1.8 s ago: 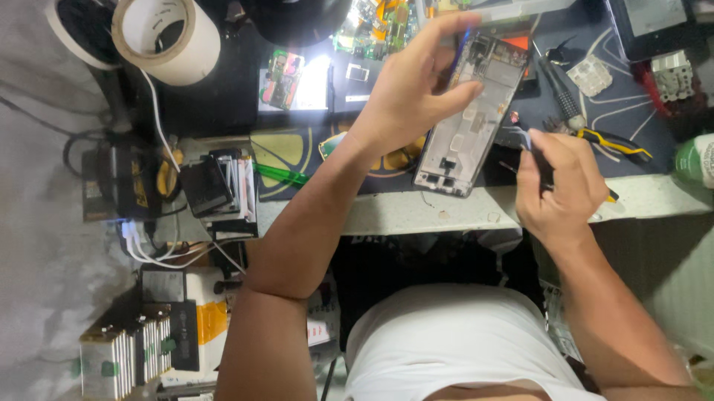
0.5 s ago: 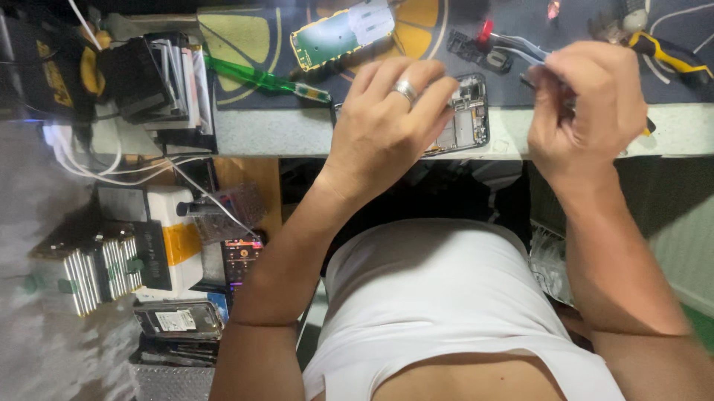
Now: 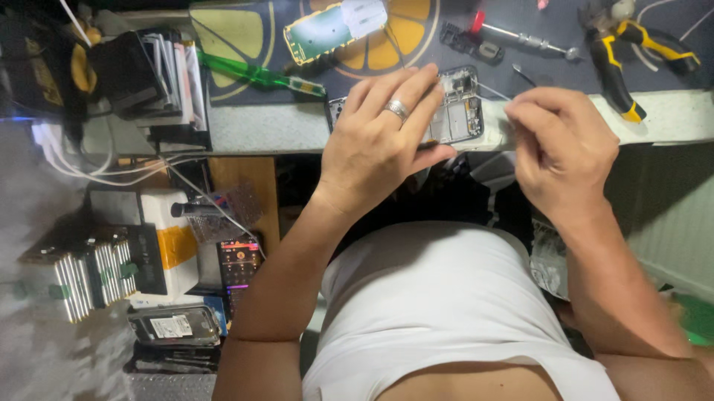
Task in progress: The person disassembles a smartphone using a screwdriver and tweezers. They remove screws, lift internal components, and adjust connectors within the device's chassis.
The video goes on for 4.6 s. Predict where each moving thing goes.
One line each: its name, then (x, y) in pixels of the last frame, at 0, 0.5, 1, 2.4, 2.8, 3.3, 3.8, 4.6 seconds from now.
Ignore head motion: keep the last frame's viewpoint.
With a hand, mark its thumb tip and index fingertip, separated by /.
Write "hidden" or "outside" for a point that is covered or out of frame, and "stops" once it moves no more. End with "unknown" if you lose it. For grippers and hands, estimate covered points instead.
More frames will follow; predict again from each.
light blue tweezers: (500, 96) (523, 86) (521, 72) (502, 57) stops
silver screwdriver with red cap: (524, 39) (524, 39) (524, 39) (524, 39) (534, 17) (606, 53) (544, 91) (533, 50)
left hand: (449, 150)/(437, 81) (449, 151)/(441, 93) (446, 148)/(445, 92) (446, 151)/(447, 97) (448, 152)/(457, 89) (450, 151)/(454, 106) (446, 150)/(450, 105) (448, 153)/(451, 95)
right hand: (524, 111)/(514, 104) (540, 111)/(531, 104) (543, 114)/(529, 99) (582, 105)/(583, 98) (569, 51)/(559, 29) (570, 79)/(599, 45) (527, 102)/(558, 60) (509, 73)/(538, 42)

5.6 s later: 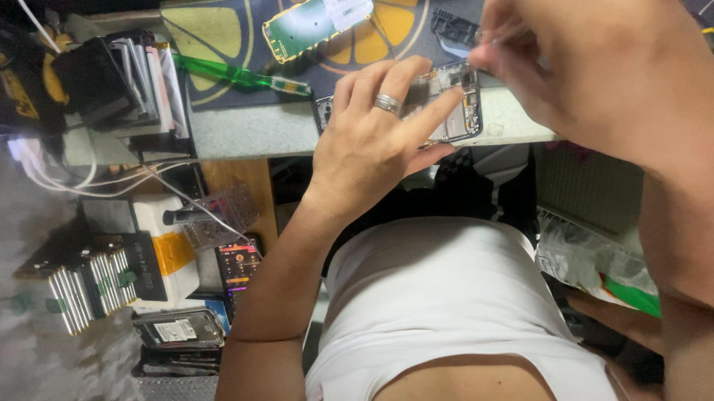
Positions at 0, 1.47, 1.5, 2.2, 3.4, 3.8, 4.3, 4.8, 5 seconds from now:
opened smartphone chassis: (402, 108) (405, 111) (405, 110) (402, 116) (409, 111) (412, 119) stops
silver screwdriver with red cap: (508, 33) (607, 61) (605, 62) (570, 69) (611, 60) (593, 67) (502, 90) (500, 78) (500, 84)
left hand: (441, 152)/(451, 96) (445, 151)/(445, 86) (445, 151)/(444, 86) (450, 128)/(443, 92) (461, 144)/(449, 76) (467, 155)/(443, 74) (466, 154)/(442, 74) (460, 137)/(439, 72) (442, 122)/(440, 73)
right hand: (488, 70)/(505, 37) (581, 96)/(616, 68) (575, 97)/(613, 69) (552, 95)/(601, 62) (606, 64)/(626, 53) (569, 76)/(572, 58) (480, 91)/(484, 96) (480, 87)/(489, 92) (481, 89)/(491, 95)

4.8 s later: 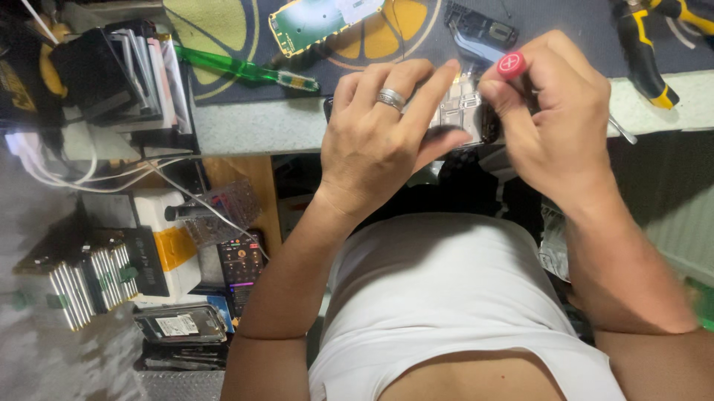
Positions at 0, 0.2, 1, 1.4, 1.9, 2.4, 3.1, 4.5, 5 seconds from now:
opened smartphone chassis: (415, 113) (415, 113) (418, 113) (437, 116) (441, 124) (439, 126) (435, 127) (446, 123) (447, 123)
silver screwdriver with red cap: (511, 71) (511, 78) (537, 82) (563, 72) (555, 69) (555, 71) (552, 72) (565, 122) (551, 131)
left hand: (469, 132)/(449, 64) (451, 117)/(450, 66) (460, 116)/(449, 68) (464, 116)/(456, 73) (464, 112)/(467, 72) (463, 110)/(465, 69) (460, 107)/(461, 72) (459, 96)/(477, 41) (456, 94)/(475, 41)
right hand: (491, 81)/(500, 85) (491, 83)/(502, 89) (513, 84)/(519, 72) (508, 78)/(514, 65) (508, 76)/(510, 72) (506, 73)/(507, 81) (500, 70)/(502, 83) (545, 117)/(563, 108) (530, 121)/(553, 115)

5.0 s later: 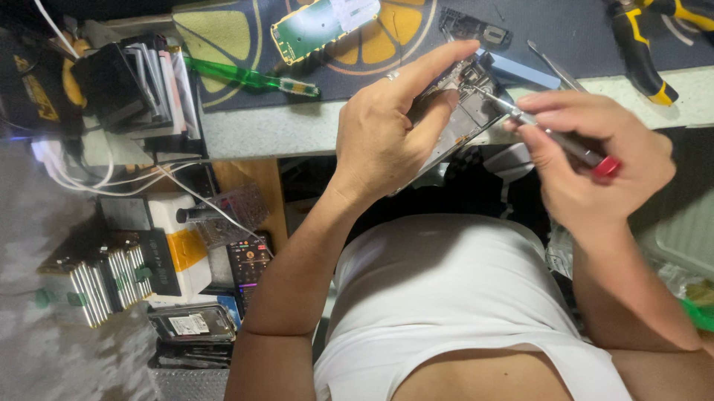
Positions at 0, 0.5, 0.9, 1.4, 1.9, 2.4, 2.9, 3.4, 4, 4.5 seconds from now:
opened smartphone chassis: (444, 125) (444, 122) (442, 124) (443, 121) (437, 126) (436, 126) (440, 125) (451, 116) (454, 114) (463, 119)
silver screwdriver with red cap: (547, 131) (539, 122) (537, 125) (533, 129) (502, 132) (488, 133) (485, 125) (469, 123) (462, 121) (496, 97)
left hand: (453, 97)/(470, 44) (452, 95)/(462, 44) (451, 96)/(461, 43) (451, 93)/(463, 38) (431, 99)/(445, 35) (436, 96)/(442, 44) (436, 94)/(434, 45) (440, 94)/(431, 50) (437, 93)/(425, 49) (444, 93)/(431, 52)
right hand: (526, 122)/(548, 115) (529, 122)/(549, 115) (520, 122)/(543, 118) (527, 129)/(541, 118) (497, 131)/(511, 120) (487, 138)/(499, 125) (493, 130)/(497, 124) (474, 136)/(477, 123) (457, 122)/(472, 112) (489, 99)/(499, 91)

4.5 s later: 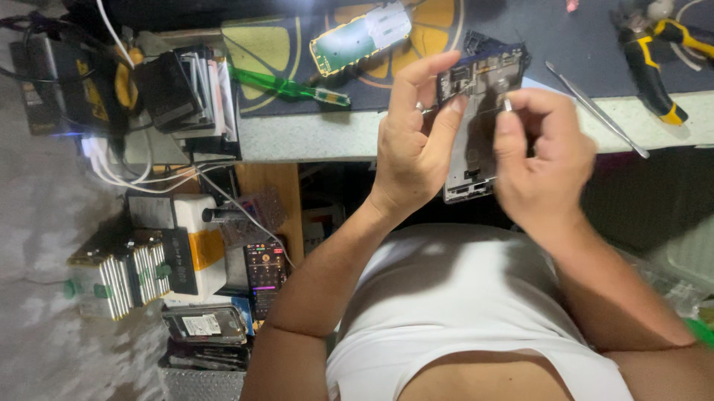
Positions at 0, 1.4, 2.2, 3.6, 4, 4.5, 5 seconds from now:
opened smartphone chassis: (476, 127) (473, 148) (475, 151) (476, 156) (478, 153) stops
silver screwdriver with red cap: (508, 108) (550, 52) (529, 60) (540, 48) (596, 37) (628, 86) (612, 85)
left hand: (459, 103)/(447, 65) (470, 108)/(474, 63) (474, 113)/(479, 67) (473, 127)/(483, 71) (473, 121)/(473, 65) (473, 122)/(474, 70) (475, 123)/(475, 71)
right hand: (501, 109)/(510, 102) (575, 48)/(570, 51) (547, 36)/(532, 51) (546, 36)/(534, 29) (602, 30)/(597, 32) (593, 90)/(684, 39) (559, 90)/(675, 45)

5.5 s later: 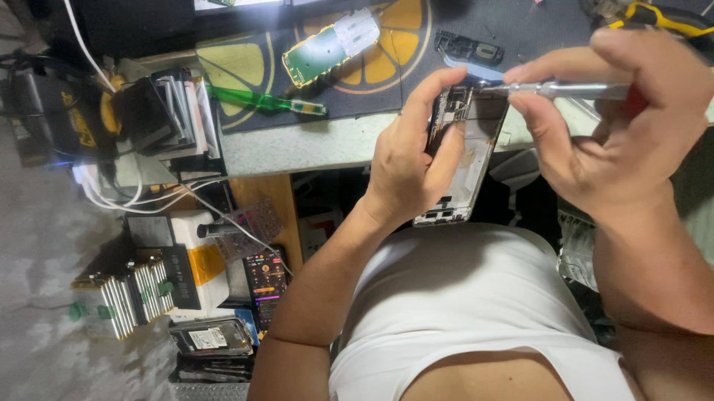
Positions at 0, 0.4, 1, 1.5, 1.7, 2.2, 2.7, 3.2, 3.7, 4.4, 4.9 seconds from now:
silver screwdriver with red cap: (563, 90) (575, 98) (572, 100) (549, 115) (545, 109) (551, 103) (570, 111) (531, 130) (527, 137) (493, 133) (486, 138)
right hand: (526, 101)/(614, 55) (544, 114)/(613, 74) (546, 107)/(618, 82) (525, 121)/(581, 94) (500, 111)/(548, 88) (528, 112)/(561, 89) (559, 122)/(606, 106) (542, 139)/(583, 125) (528, 140)/(537, 128) (513, 150)/(507, 133) (500, 153)/(497, 134)

